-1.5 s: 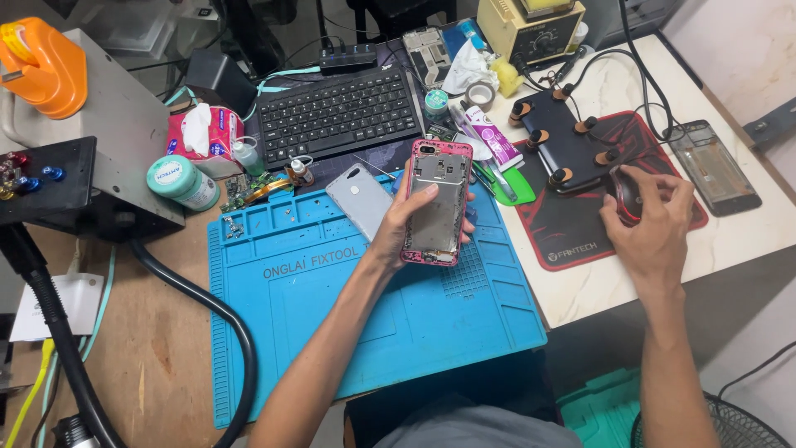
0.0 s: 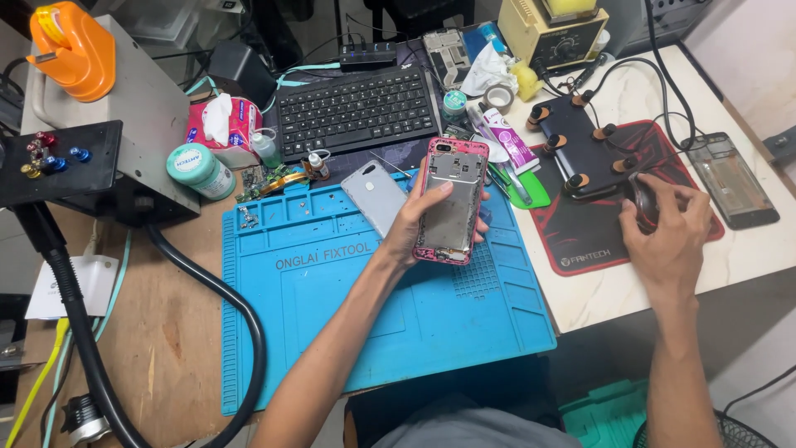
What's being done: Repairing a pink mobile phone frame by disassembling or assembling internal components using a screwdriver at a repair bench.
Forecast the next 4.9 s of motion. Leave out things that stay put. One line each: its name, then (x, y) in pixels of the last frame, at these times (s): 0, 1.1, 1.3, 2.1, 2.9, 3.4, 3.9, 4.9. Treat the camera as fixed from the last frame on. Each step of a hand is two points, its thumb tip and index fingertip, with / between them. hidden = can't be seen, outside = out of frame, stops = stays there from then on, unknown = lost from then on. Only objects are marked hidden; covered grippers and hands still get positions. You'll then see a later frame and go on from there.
pink phone frame: (450, 202) (447, 200) (447, 200) (447, 201) (445, 201) (441, 198) (440, 199) (433, 194)
left hand: (452, 187)/(455, 162) (448, 185)/(452, 157) (448, 184)/(452, 156) (447, 185)/(452, 159) (444, 186)/(451, 159) (438, 184)/(444, 158) (437, 184)/(445, 156) (426, 178)/(434, 157)
right hand: (630, 205)/(642, 176) (627, 204)/(641, 177) (626, 204)/(640, 176) (632, 200)/(644, 172) (627, 203)/(640, 174) (628, 199)/(644, 166) (631, 200)/(644, 170) (628, 181)/(655, 158)

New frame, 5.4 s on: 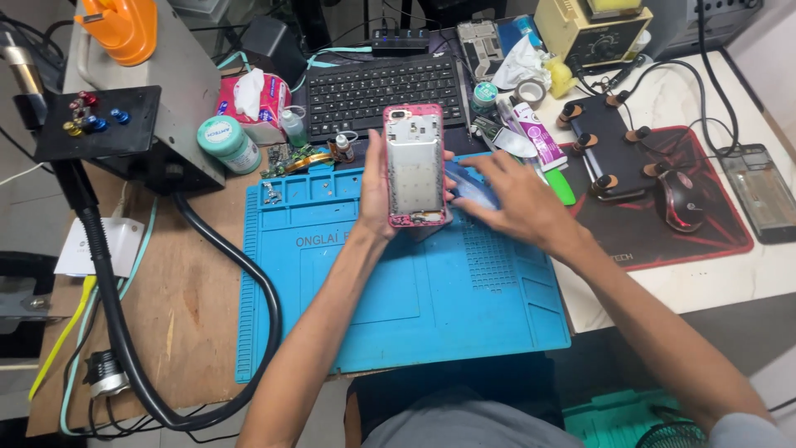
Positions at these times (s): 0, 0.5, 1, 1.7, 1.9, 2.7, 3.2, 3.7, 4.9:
pink phone frame: (414, 167) (365, 164) (373, 163) (391, 171) (391, 173) (389, 169) (390, 170) (376, 165) (380, 168)
blue electric screwdriver: (473, 187) (464, 171) (471, 180) (464, 186) (463, 189) (456, 182) (450, 175) (465, 155) (457, 193)
left hand: (373, 136)/(433, 133) (331, 144)/(379, 136) (345, 141)/(388, 132) (365, 147)/(400, 132) (367, 147)/(405, 137) (353, 141)/(401, 132) (396, 162)/(381, 131) (332, 137)/(382, 127) (335, 139)/(383, 119)
right hand: (465, 202)/(461, 162) (446, 182)/(461, 153) (452, 197)/(460, 165) (447, 206)/(455, 170) (448, 208)/(453, 172) (439, 197)/(449, 170) (440, 187)/(454, 148) (457, 165)/(460, 139) (440, 211)/(451, 179)

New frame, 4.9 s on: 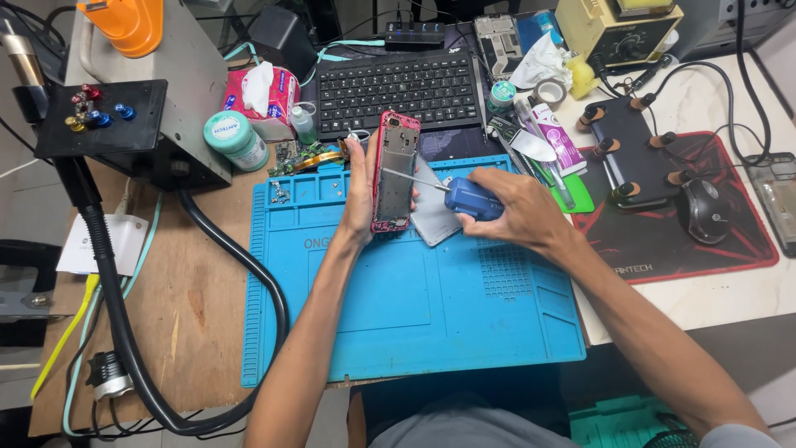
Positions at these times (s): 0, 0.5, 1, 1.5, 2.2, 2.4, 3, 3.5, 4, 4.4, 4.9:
pink phone frame: (394, 173) (404, 171) (496, 193) (584, 231) (578, 244) (512, 243) (412, 233) stops
left hand: (348, 143)/(397, 121) (395, 154)/(392, 124) (515, 202)/(486, 135) (605, 238)/(592, 181) (599, 238)/(592, 188) (520, 222)/(520, 201) (406, 202)/(387, 206) (324, 92)/(341, 51) (335, 103)/(350, 51) (335, 107)/(357, 55) (338, 104)/(362, 56)
right hand: (454, 218)/(466, 184) (452, 204)/(477, 175) (708, 192)/(707, 190) (688, 217)/(709, 189) (690, 206)/(731, 182) (675, 193)/(681, 179) (412, 131)/(412, 125) (442, 70)/(412, 51) (448, 75)/(412, 46) (454, 76)/(420, 56) (474, 68)/(441, 49)

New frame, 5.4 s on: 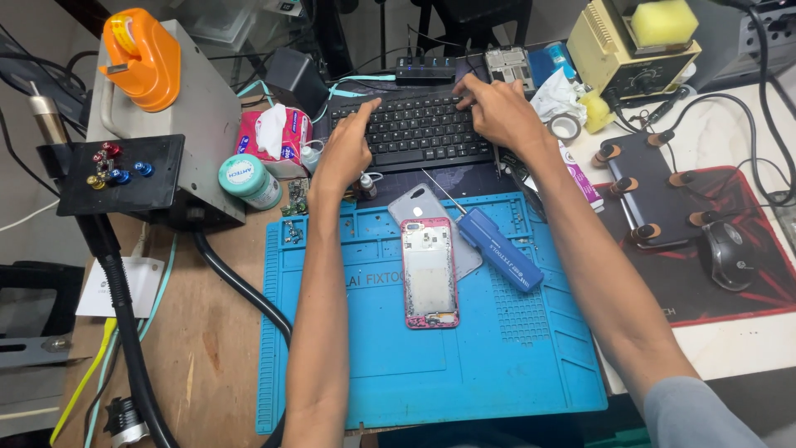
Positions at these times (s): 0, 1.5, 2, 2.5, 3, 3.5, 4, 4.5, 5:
left hand: (353, 144)/(378, 100) (343, 149)/(377, 97) (339, 151)/(367, 102) (346, 147)/(373, 104) stops
right hand: (486, 107)/(456, 96) (505, 103)/(470, 92) (497, 103)/(463, 95) (476, 129)/(465, 107) (485, 134)/(458, 110) stops

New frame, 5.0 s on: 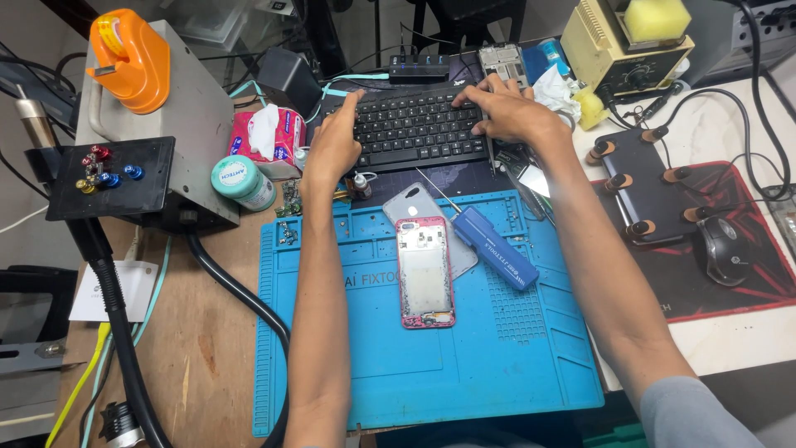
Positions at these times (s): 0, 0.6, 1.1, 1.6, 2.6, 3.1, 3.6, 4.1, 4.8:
right hand: (477, 131)/(454, 107) (478, 131)/(452, 108) (477, 131)/(458, 96) (477, 131)/(453, 103) (482, 125)/(437, 107) (497, 118)/(444, 100) (504, 120)/(451, 97) (495, 115)/(446, 102) (476, 126)/(431, 108)

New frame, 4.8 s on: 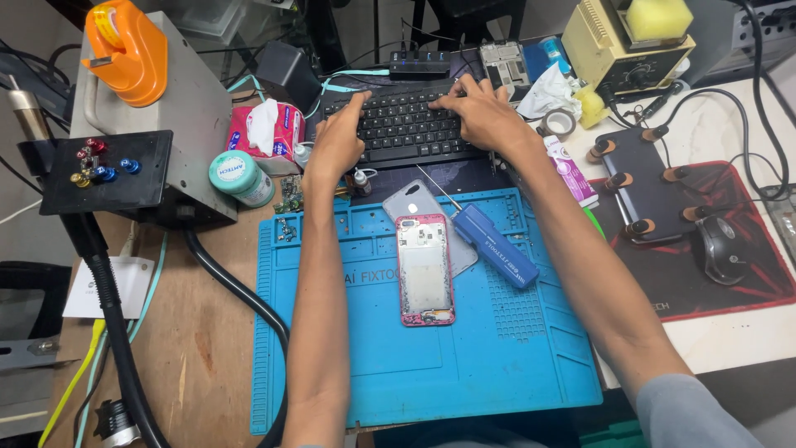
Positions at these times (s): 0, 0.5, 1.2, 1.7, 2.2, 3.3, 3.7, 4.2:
left hand: (341, 145)/(368, 94) (367, 131)/(385, 99) (367, 127)/(381, 97) (366, 127)/(381, 98) (341, 145)/(359, 79) (342, 143)/(365, 90) stops
right hand: (477, 123)/(432, 105) (475, 126)/(461, 112) (481, 133)/(452, 102) (472, 101)/(442, 103) (488, 106)/(446, 102) (486, 131)/(451, 106) (483, 133)/(453, 105) (484, 110)/(447, 99)

